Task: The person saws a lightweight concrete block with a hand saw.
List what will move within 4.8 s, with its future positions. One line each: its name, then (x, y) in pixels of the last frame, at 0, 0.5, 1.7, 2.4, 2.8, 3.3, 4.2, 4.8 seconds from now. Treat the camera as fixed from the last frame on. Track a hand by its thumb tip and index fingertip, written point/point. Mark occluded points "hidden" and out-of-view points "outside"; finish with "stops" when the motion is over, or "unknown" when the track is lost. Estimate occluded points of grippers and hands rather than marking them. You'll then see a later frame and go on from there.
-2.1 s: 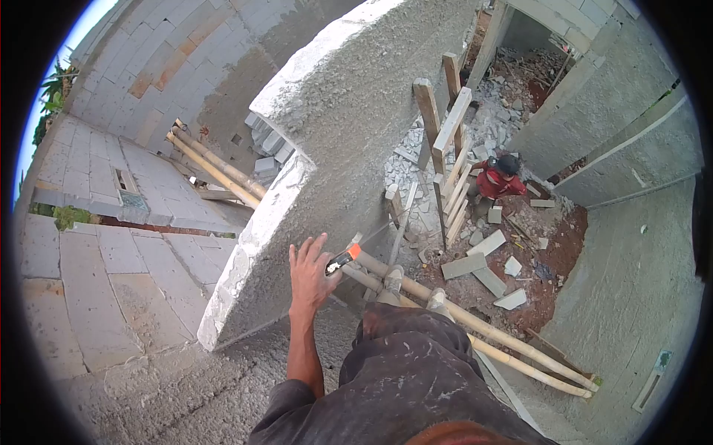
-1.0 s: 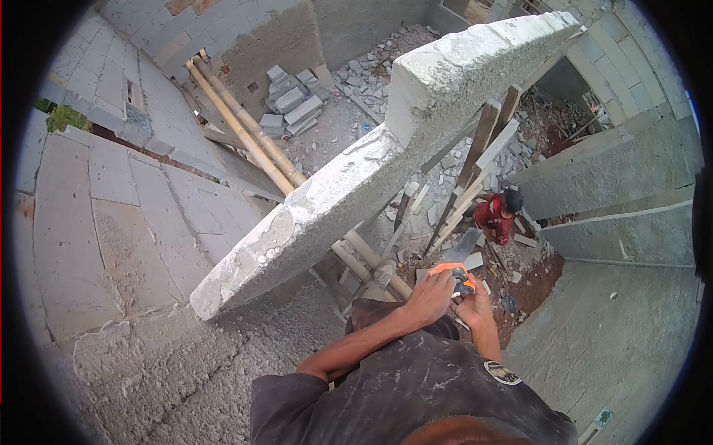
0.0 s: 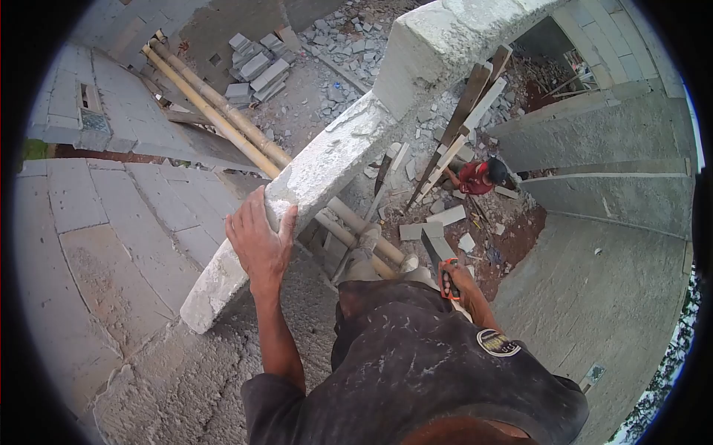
hand saw with orange handle: (439, 263) (448, 256) (459, 261) (429, 254) (432, 248) (405, 235) (404, 207) (425, 202)
left hand: (293, 208)/(261, 190) (292, 209)/(260, 189) (466, 291)/(439, 262) (444, 294)/(410, 265) (438, 284)/(398, 246) (413, 262)/(377, 228) (417, 241)/(381, 206) (442, 229)/(406, 195)
right hand: (446, 263)/(445, 266) (456, 285)/(463, 273) (458, 320)/(455, 306) (473, 288)/(463, 267) (474, 283)/(458, 275) (452, 276)/(440, 264) (456, 254)/(445, 241) (472, 242)/(460, 230)

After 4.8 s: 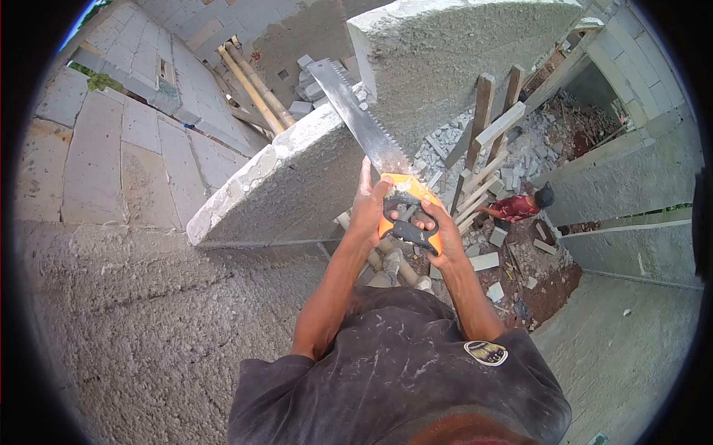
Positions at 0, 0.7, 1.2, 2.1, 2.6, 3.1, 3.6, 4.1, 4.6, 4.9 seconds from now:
hand saw with orange handle: (380, 150) (338, 192) (366, 170) (367, 195) (408, 184) (376, 150) (370, 137) (382, 137) (373, 131) (399, 149)
left hand: (391, 171)/(371, 150) (346, 215)/(334, 191) (383, 195)/(355, 173) (421, 54)/(402, 11) (349, 209)/(340, 174) (266, 186)/(241, 163) stops
right hand: (425, 193)/(419, 186) (394, 241)/(389, 218) (391, 279)/(398, 241) (404, 231)/(406, 210) (448, 263)/(432, 226) (411, 208)/(392, 176) (400, 198)/(385, 162) (405, 197)/(396, 160) (393, 192)/(390, 155) (422, 212)/(442, 185)

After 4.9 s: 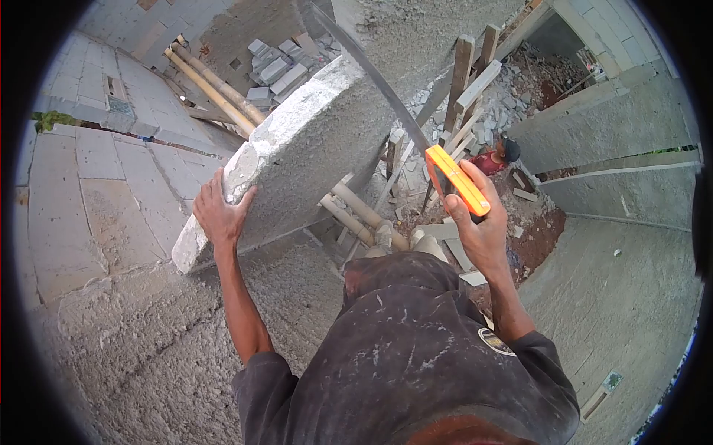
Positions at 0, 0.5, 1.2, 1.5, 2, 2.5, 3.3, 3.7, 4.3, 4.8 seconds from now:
hand saw with orange handle: (413, 130) (403, 124) (374, 80) (419, 130) (423, 134) (423, 134) (399, 145) (390, 156) (417, 162) (421, 157)
left hand: (253, 189)/(217, 169) (286, 160)/(250, 129) (296, 146)/(267, 118) (297, 149)/(268, 120) (297, 148)/(267, 120) (297, 146)/(267, 118) (292, 140)/(260, 115) (402, 197)/(377, 177) (425, 192)/(382, 161) (420, 172)/(410, 158)
right hand: (450, 198)/(464, 166) (442, 183)/(450, 161) (407, 125)/(409, 104) (461, 178)/(464, 155) (460, 177)/(462, 154) (459, 182)/(461, 158) (444, 235)/(446, 206) (419, 242)/(408, 212) (443, 254)/(443, 233) (444, 253)/(443, 232)

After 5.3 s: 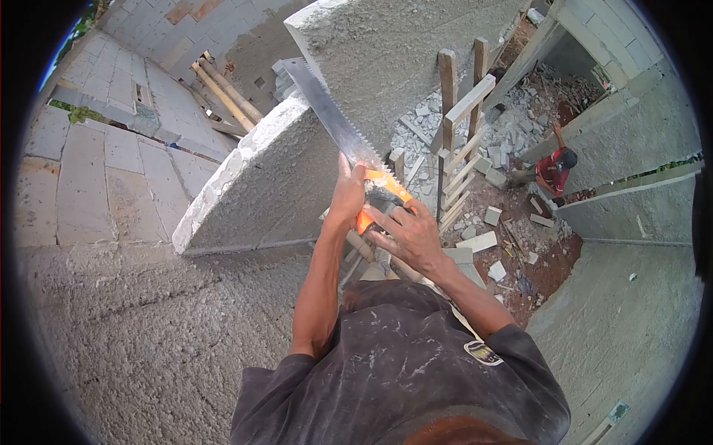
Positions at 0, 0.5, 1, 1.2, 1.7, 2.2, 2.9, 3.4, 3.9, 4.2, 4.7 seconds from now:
hand saw with orange handle: (353, 146) (337, 149) (325, 156) (325, 168) (327, 161) (329, 153) (329, 153) (355, 138) (351, 146) (363, 157) (376, 169)
left hand: (357, 161)/(349, 144) (340, 162)/(337, 148) (318, 159)/(318, 144) (312, 164)/(313, 147) (316, 150)/(302, 134) (315, 141)/(292, 133) (226, 192)/(203, 182) (234, 200)/(204, 181) (216, 180)/(206, 174) (216, 179)/(208, 176) (218, 189)/(211, 186)
right hand: (371, 230)/(366, 205) (354, 237)/(347, 210) (364, 240)/(366, 204) (385, 214)/(381, 199) (379, 202)/(367, 203) (379, 190)/(374, 195) (388, 194)/(374, 188) (407, 180)/(402, 179) (407, 199)/(395, 200) (409, 208)/(402, 210) (411, 215)/(404, 217)

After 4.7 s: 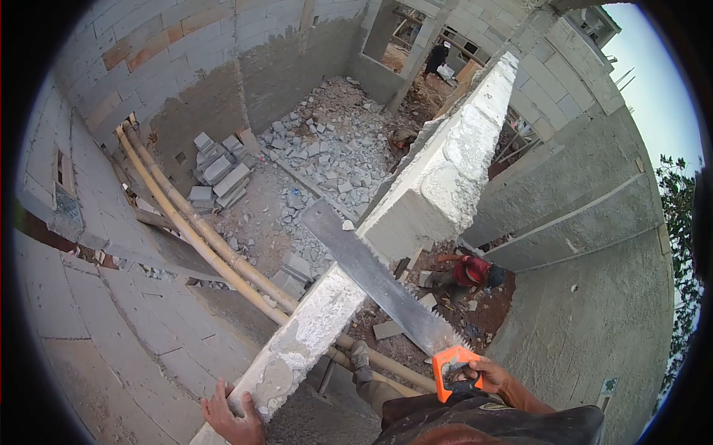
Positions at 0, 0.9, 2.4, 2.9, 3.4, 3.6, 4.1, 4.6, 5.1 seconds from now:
hand saw with orange handle: (414, 322) (405, 346) (476, 387) (467, 384) (508, 370) (511, 348) (480, 351) (457, 348) (442, 329)
left hand: (246, 393)/(225, 383) (249, 404)/(227, 394) (458, 385)/(446, 376) (453, 380)/(442, 374) (491, 388)/(469, 374) (467, 419)/(428, 416) (251, 410)/(201, 394) (266, 373)/(227, 361) (264, 371)/(229, 361)
right hand: (471, 361)/(460, 362) (471, 365)/(444, 351) (505, 412)/(512, 398) (495, 403)/(499, 395) (508, 385)/(515, 381) (510, 365)/(511, 366) (493, 372)/(488, 369) (479, 366)/(468, 360) (465, 355)/(454, 345)

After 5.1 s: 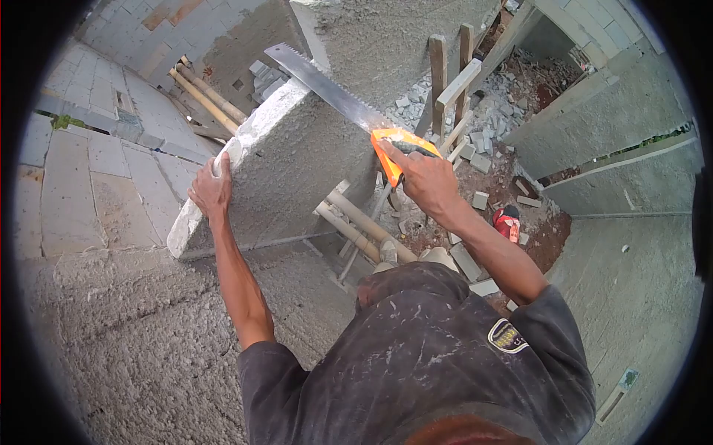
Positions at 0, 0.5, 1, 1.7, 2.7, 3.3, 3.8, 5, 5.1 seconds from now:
hand saw with orange handle: (359, 113) (344, 94) (325, 77) (369, 116) (391, 195) (374, 123) (386, 146) (345, 90) (377, 129)
left hand: (227, 156)/(213, 158) (227, 156)/(212, 159) (225, 155)/(210, 156) (293, 188)/(296, 176) (405, 256)/(400, 231) (374, 172)/(380, 162) (229, 140)/(209, 138) (241, 147)/(223, 149) (241, 144)/(222, 147)
right hand: (404, 166)/(376, 135) (390, 153)/(362, 120) (361, 127)/(340, 97) (371, 182)/(366, 151) (446, 251)/(428, 229) (424, 161)/(408, 164) (437, 182)/(422, 185) (395, 122)/(383, 125) (430, 156)/(415, 156)

